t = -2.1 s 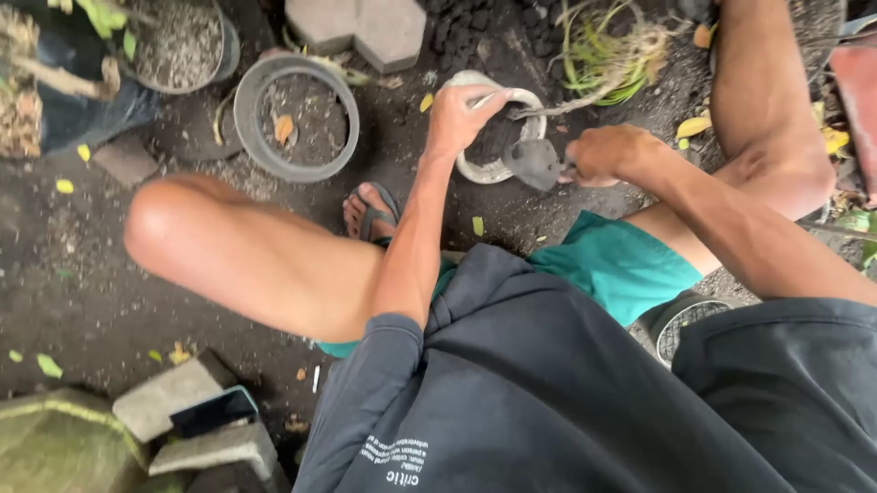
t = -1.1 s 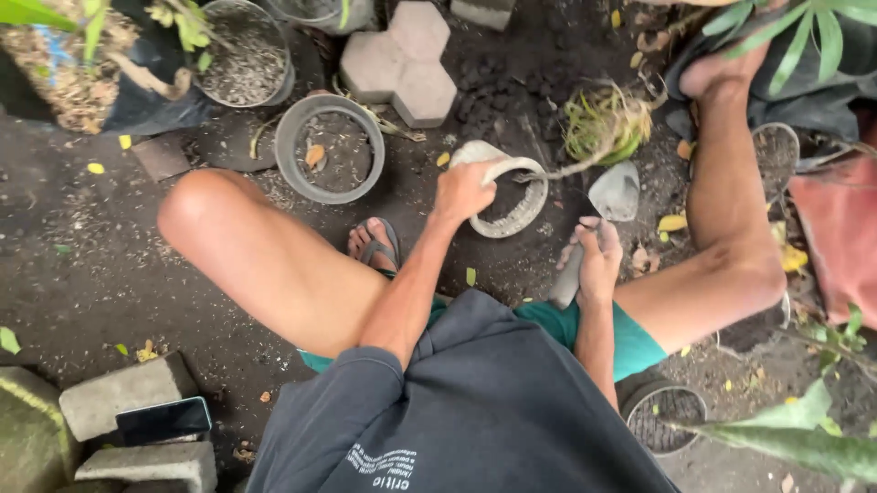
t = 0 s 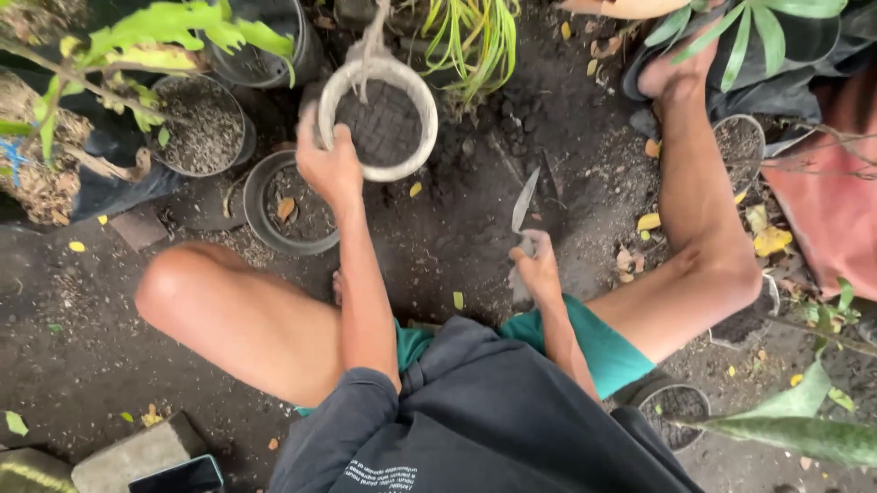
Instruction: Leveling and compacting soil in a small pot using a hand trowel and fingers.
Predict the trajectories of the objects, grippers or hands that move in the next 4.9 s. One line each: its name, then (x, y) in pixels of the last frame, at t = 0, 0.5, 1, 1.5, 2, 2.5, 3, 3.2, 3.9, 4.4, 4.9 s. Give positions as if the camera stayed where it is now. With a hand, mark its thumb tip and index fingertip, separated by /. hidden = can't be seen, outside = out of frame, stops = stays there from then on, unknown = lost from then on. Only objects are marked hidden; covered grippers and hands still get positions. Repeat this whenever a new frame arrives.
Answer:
white pot with plant: (378, 119) (396, 156) (373, 89) (394, 99) stops
metal hand trowel: (522, 219) (450, 83) (451, 48) (544, 158) (560, 163) (518, 188) (526, 173) (506, 177) (504, 179) (497, 182) (521, 181)
dry root clump: hidden hidden hidden (468, 86) (468, 86) (468, 86) (475, 132) (441, 98) (561, 32) hidden hidden
left hand: (338, 126)/(308, 102) (361, 162)/(346, 138) (338, 115)/(320, 87) (415, 173)/(399, 167) (464, 154)/(463, 128) (487, 125)/(492, 100) (478, 167)/(485, 144) (453, 128)/(458, 109) (581, 39)/(576, 2) outside (460, 109)/(457, 88)
right hand: (515, 251)/(525, 234) (490, 119)/(487, 97) (504, 76)/(511, 54) (522, 198)/(535, 188) (529, 208)/(552, 193) (515, 244)/(525, 207) (522, 217)/(533, 195) (502, 224)/(510, 204) (489, 221)/(503, 208) (483, 222)/(497, 211) (506, 218)/(513, 220)

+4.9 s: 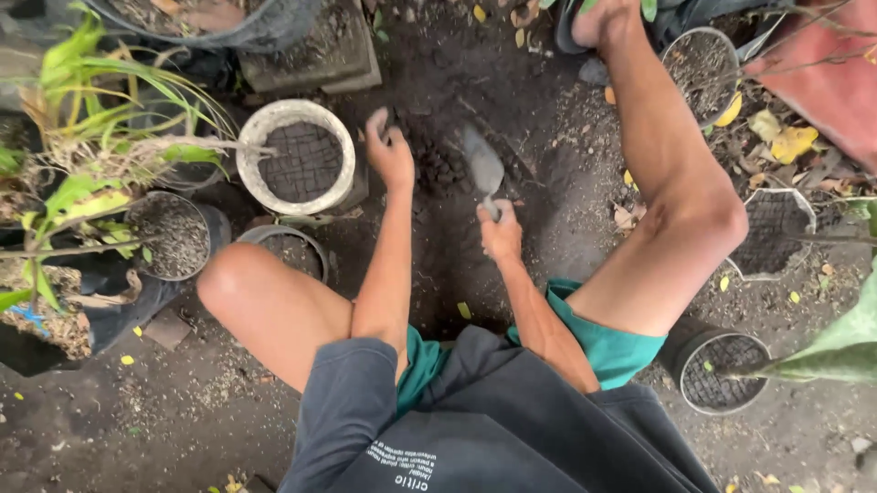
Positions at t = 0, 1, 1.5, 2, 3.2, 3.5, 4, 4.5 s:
metal hand trowel: (484, 167) (495, 157) (499, 164) (475, 161) (470, 81) (453, 155) (483, 156) (475, 173)
bunch of dark soil clods: (436, 164) (436, 164) (436, 164) (436, 164) (415, 155) (423, 160) (420, 160) (429, 180)
left hand: (391, 125)/(382, 106) outside (415, 108)/(388, 82) (430, 179)/(409, 155) (428, 175)/(420, 170) (408, 156)/(392, 139) (425, 177)/(422, 174) (427, 171)/(426, 157)
right hand: (480, 210)/(493, 207) (483, 195)/(486, 197) (484, 199)/(490, 203) (470, 195)/(479, 199) (481, 115)/(491, 115) (478, 175)/(489, 171) (490, 178)/(505, 181) (489, 201)/(501, 211)

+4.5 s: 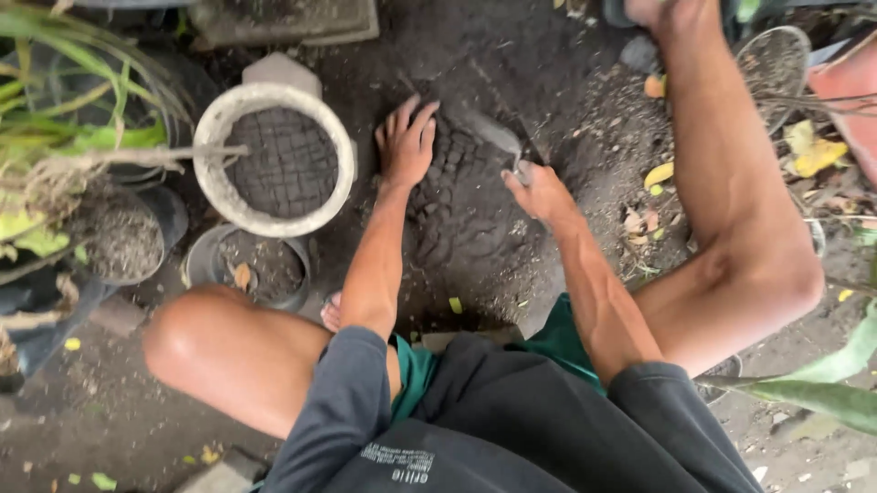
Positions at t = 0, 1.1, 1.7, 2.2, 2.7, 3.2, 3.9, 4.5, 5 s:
metal hand trowel: (496, 136) (540, 115) (541, 151) (498, 146) (485, 197) (507, 195) (348, 74) (399, 116) (577, 155)
bunch of dark soil clods: (449, 164) (482, 161) (480, 195) (463, 181) (457, 189) (476, 175) (271, 126) (258, 132) (258, 132)
left hand: (436, 122)/(437, 102) (472, 151)/(472, 153) (484, 169)/(480, 166) (434, 124)/(424, 101) (458, 177)/(433, 155) (485, 159)/(468, 142) (245, 129)/(202, 103) (214, 125)/(159, 94) (374, 186)/(369, 169)
right hand: (508, 174)/(520, 185) (527, 156)/(534, 173) (533, 190)/(544, 199) (513, 177)/(533, 177) (480, 225)/(490, 244) (495, 240)/(504, 259) (358, 154)/(388, 144) (381, 222)/(385, 207) (532, 196)/(527, 193)

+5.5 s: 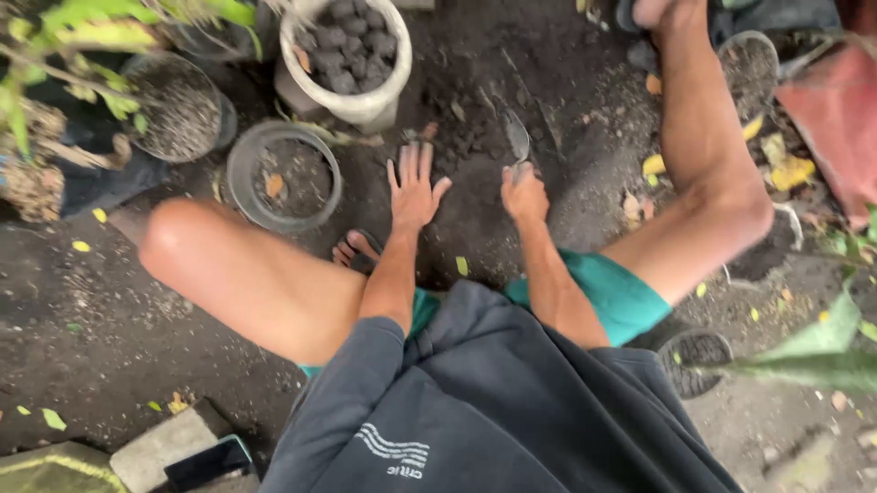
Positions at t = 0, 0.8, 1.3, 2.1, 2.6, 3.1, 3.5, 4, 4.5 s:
white pot with plant: (345, 47) (345, 47) (345, 47) (345, 47) (346, 43) (319, 35) (319, 35) (354, 50) (351, 44)
metal hand trowel: (517, 140) (494, 157) (600, 152) (546, 131) (511, 79) (370, 28) outside outside outside
left hand: (454, 189)/(435, 150) (472, 133)/(468, 121) (411, 4)/(425, 4) (366, 24)/(283, 15) (311, 14)/(289, 2) (284, 50)/(278, 38) (310, 45)/(266, 18) (348, 12)/(323, 18) (340, 13)/(322, 15)
right hand: (509, 174)/(523, 172) (496, 190)/(492, 199) (577, 181)/(563, 180) (526, 180)/(521, 181) (482, 146)/(481, 145) (390, 66)/(404, 53) (412, 41)/(425, 42) (425, 65)/(428, 83) (483, 57)/(481, 74)

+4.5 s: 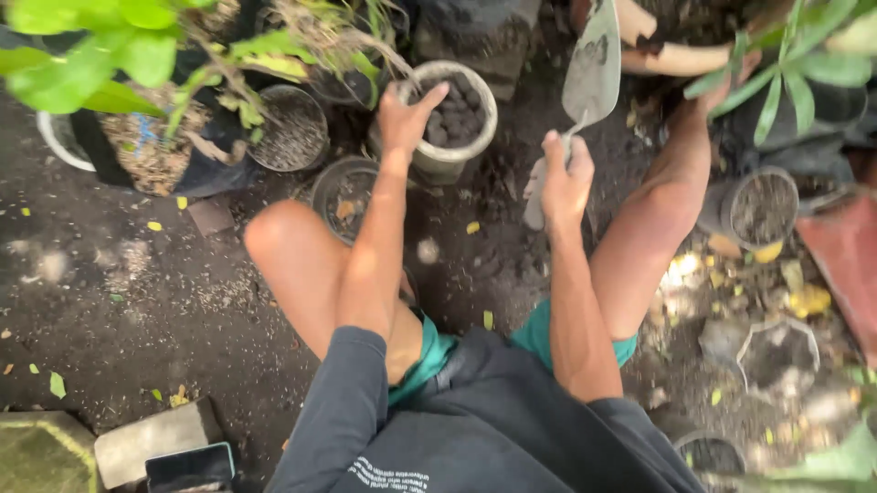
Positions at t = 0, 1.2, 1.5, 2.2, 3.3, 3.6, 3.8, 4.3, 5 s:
white pot with plant: (448, 111) (444, 135) stops
metal hand trowel: (589, 79) (536, 234) (569, 246) (581, 244) (553, 236) (553, 239) (574, 232) (578, 274) (575, 239)
left hand: (435, 86)/(416, 85) (529, 229)/(516, 206) (534, 243)/(525, 226) (559, 84)/(538, 97) unknown
right hand: (554, 140)/(548, 153) (536, 261)/(545, 264) (555, 269)/(562, 277) (558, 268)/(546, 273) (535, 259)/(522, 269) (534, 266)/(522, 269) (552, 261)/(541, 267) (551, 303)/(569, 297) (554, 273)/(569, 267)

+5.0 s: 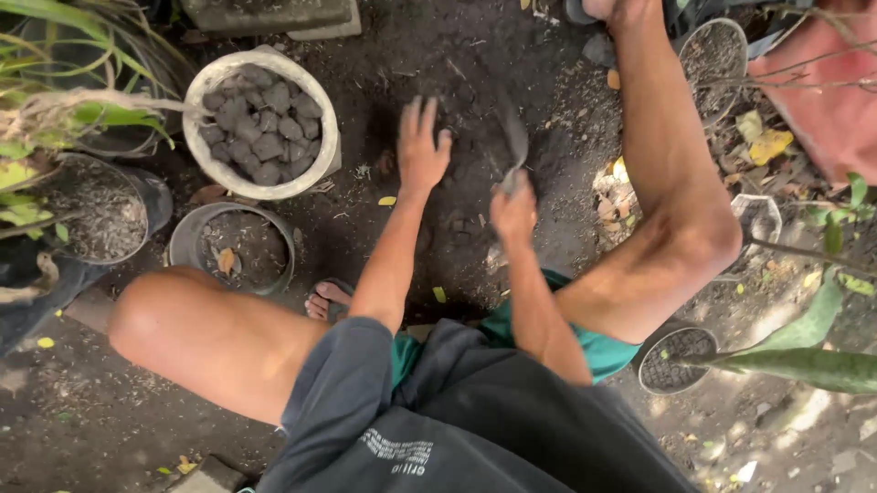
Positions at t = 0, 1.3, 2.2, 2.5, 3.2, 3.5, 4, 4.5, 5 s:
white pot with plant: (260, 125) (260, 125) (260, 125) (260, 125) (260, 125) (260, 125) (260, 125) (260, 125) (250, 83)
metal hand trowel: (514, 137) (514, 152) (522, 157) (500, 154) (494, 194) (470, 215) (469, 189) (451, 176) (447, 163)
left hand: (444, 131)/(434, 99) (450, 164)/(446, 156) (448, 115)/(459, 79) (457, 121)/(456, 109) (446, 167)/(447, 158) (475, 175)/(468, 166) (371, 123)/(382, 132) (266, 106)/(244, 57) (189, 84)/(117, 59)
right hand: (499, 187)/(516, 171) (523, 200)/(533, 188) (522, 208)/(523, 197) (510, 214)/(522, 196) (473, 234)/(482, 232) (454, 239)/(456, 239) (460, 249)/(458, 249) (437, 232)/(433, 229) (419, 213)/(419, 197)

